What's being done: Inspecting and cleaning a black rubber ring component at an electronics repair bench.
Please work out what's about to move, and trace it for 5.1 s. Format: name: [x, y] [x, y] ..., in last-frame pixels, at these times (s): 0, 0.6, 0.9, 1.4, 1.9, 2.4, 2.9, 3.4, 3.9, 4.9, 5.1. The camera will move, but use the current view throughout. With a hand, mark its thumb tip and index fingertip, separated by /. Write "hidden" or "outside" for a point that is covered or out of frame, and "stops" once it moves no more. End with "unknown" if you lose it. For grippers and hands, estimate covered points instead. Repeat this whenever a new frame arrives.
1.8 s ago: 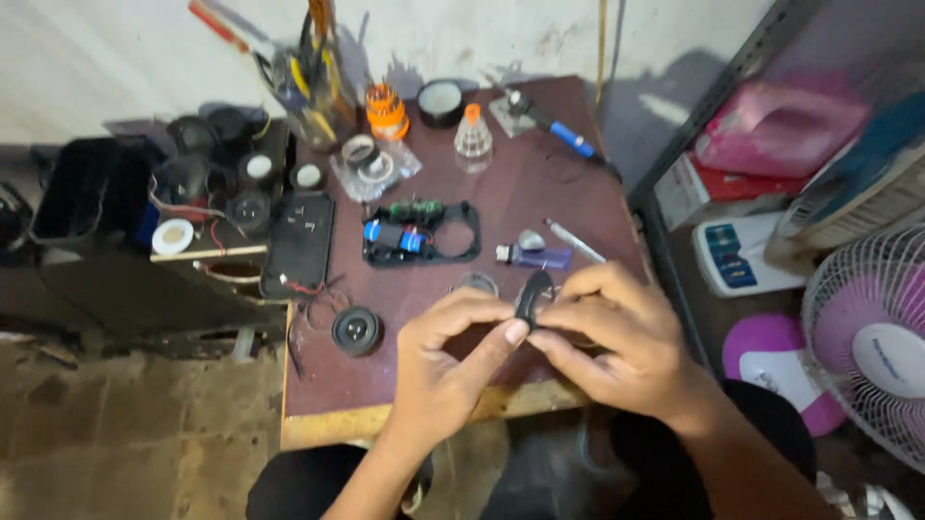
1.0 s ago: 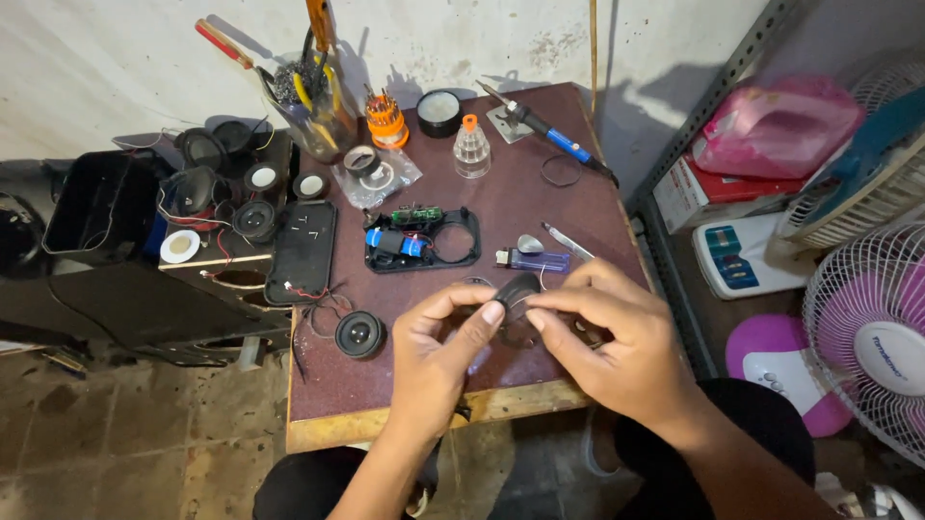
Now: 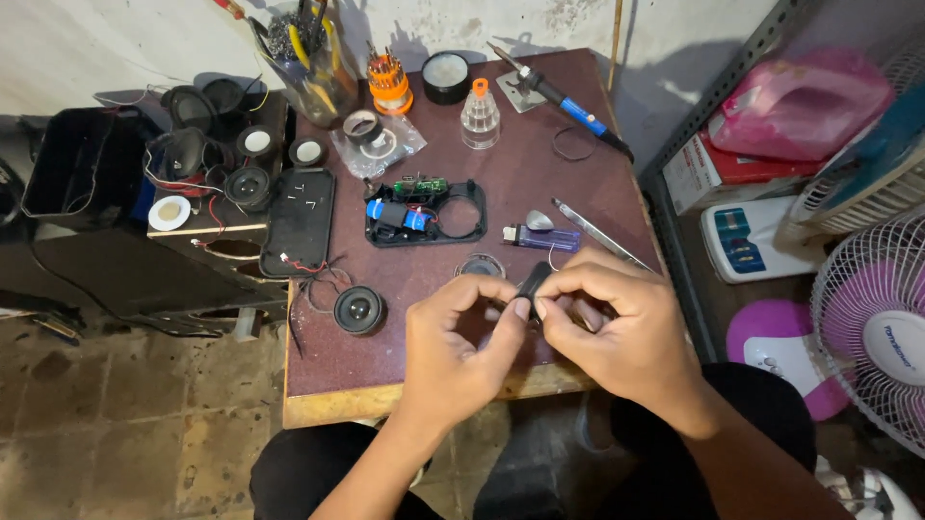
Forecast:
black rubber ring: [533, 285] [513, 282] [512, 278] [527, 280] [527, 283] [523, 284] [518, 290] [522, 299] [526, 283] stops
left hand: [518, 305]/[521, 307] [503, 285]/[510, 294] [505, 286]/[508, 289] [519, 294]/[516, 300] [518, 298]/[517, 305] [520, 300]/[512, 308] [508, 300]/[511, 310] [513, 294]/[524, 304] [522, 295]/[522, 303] [516, 290]/[522, 296] [523, 298]/[522, 303]
right hand: [542, 298]/[540, 302] [514, 285]/[516, 296] [530, 282]/[523, 279] [540, 291]/[537, 289] [537, 299]/[540, 296] [532, 296]/[534, 296] [519, 298]/[527, 305] [529, 301]/[537, 306] [534, 297]/[534, 293] [533, 285]/[538, 289] [533, 286]/[538, 287]

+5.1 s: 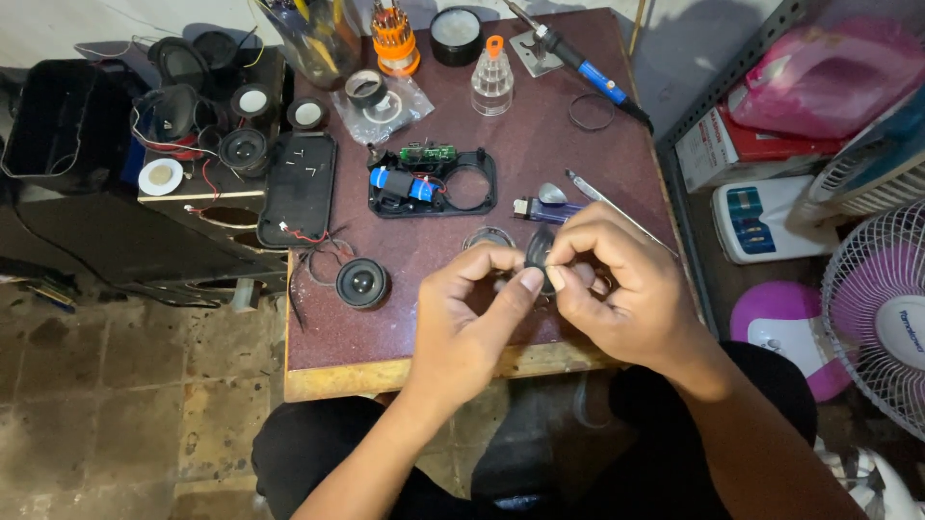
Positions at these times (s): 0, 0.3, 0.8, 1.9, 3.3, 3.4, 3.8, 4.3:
right hand: [550, 262]/[555, 263] [546, 266]/[548, 265] [556, 268]/[557, 267] [553, 266]/[554, 269] [561, 269]/[559, 271] [558, 269]/[556, 271] [555, 275]/[558, 281] [570, 262]/[569, 274]

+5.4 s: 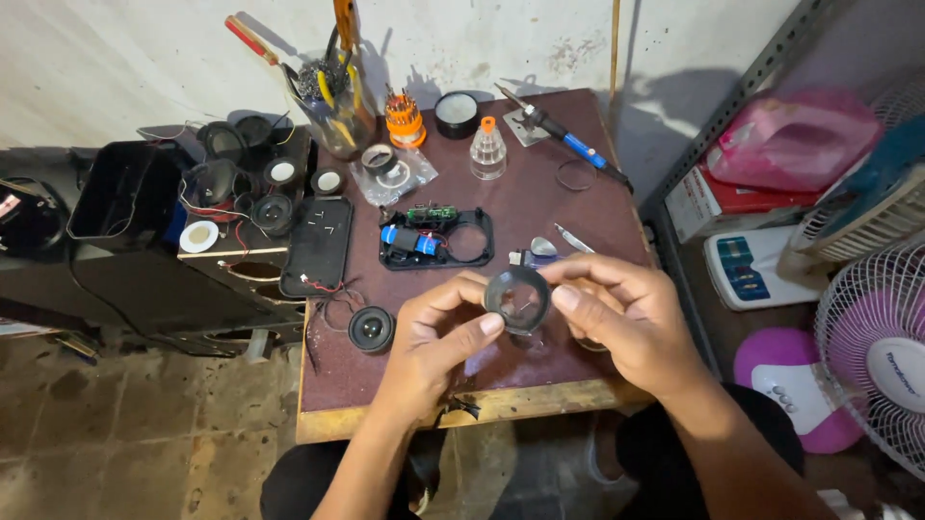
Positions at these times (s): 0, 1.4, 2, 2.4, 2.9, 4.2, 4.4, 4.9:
left hand: [501, 320]/[502, 319] [519, 317]/[514, 314] [523, 322]/[517, 321] [519, 325]/[514, 322] [523, 327]/[519, 318] [508, 312]/[511, 317] [509, 310]/[512, 313] [520, 312]/[518, 312]
right hand: [558, 297]/[536, 283] [538, 311]/[540, 311] [537, 313]/[544, 319] [540, 319]/[545, 326] [545, 324]/[547, 325] [528, 311]/[530, 305] [534, 306]/[530, 299] [535, 305]/[536, 303]

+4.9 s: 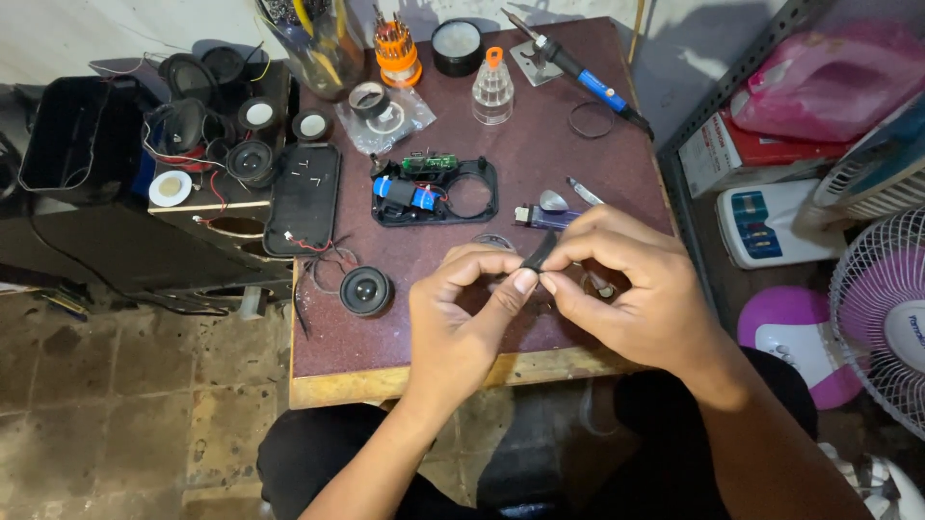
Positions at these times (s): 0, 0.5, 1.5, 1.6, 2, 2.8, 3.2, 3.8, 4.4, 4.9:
left hand: [529, 276]/[527, 275] [531, 277]/[527, 277] [520, 258]/[528, 267] [522, 258]/[533, 260] [517, 254]/[529, 257] [535, 266]/[534, 271] [533, 267]/[531, 275] [513, 269]/[527, 281] [522, 268]/[522, 274] [511, 259]/[518, 266]
right hand: [547, 268]/[549, 266] [548, 270]/[552, 276] [535, 263]/[545, 270] [533, 263]/[543, 269] [559, 268]/[565, 275] [548, 261]/[548, 265] [544, 260]/[550, 265] [525, 264]/[532, 275] [541, 258]/[542, 263] [566, 267]/[571, 282]

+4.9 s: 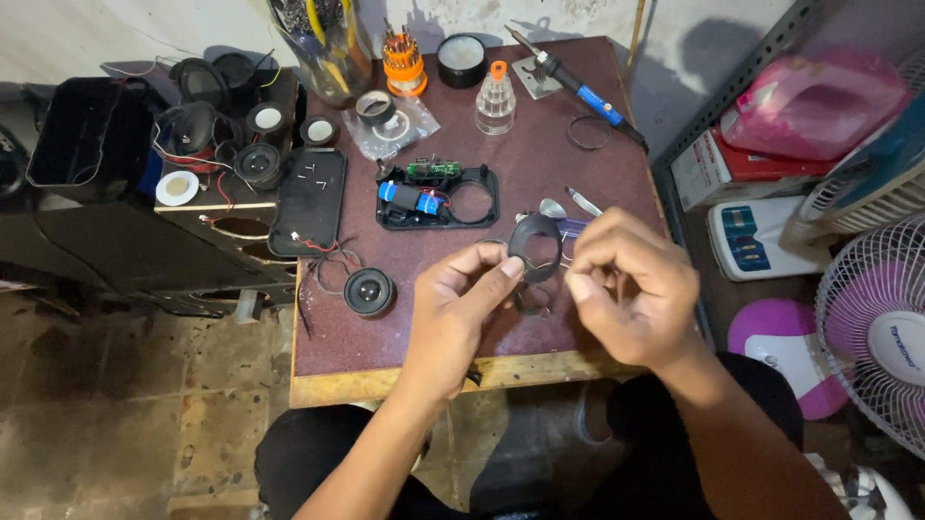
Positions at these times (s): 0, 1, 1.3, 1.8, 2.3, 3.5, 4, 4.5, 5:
black rubber ring: [535, 248] [539, 252] [531, 251] [522, 244] [541, 250] [519, 265] [543, 265] stops
left hand: [513, 261]/[519, 268] [528, 269]/[525, 275] [516, 268]/[528, 282] [529, 272]/[519, 278] [527, 276]/[532, 284] [503, 265]/[492, 280] [512, 281]/[515, 275] [527, 287]/[527, 284] [525, 285]/[522, 277]
right hand: [566, 269]/[571, 284] [544, 263]/[546, 267] [536, 269]/[539, 269] [544, 254]/[545, 258] [580, 245]/[576, 250] [555, 253]/[551, 268] [577, 266]/[575, 286] [597, 263]/[577, 241] [581, 261]/[578, 252]

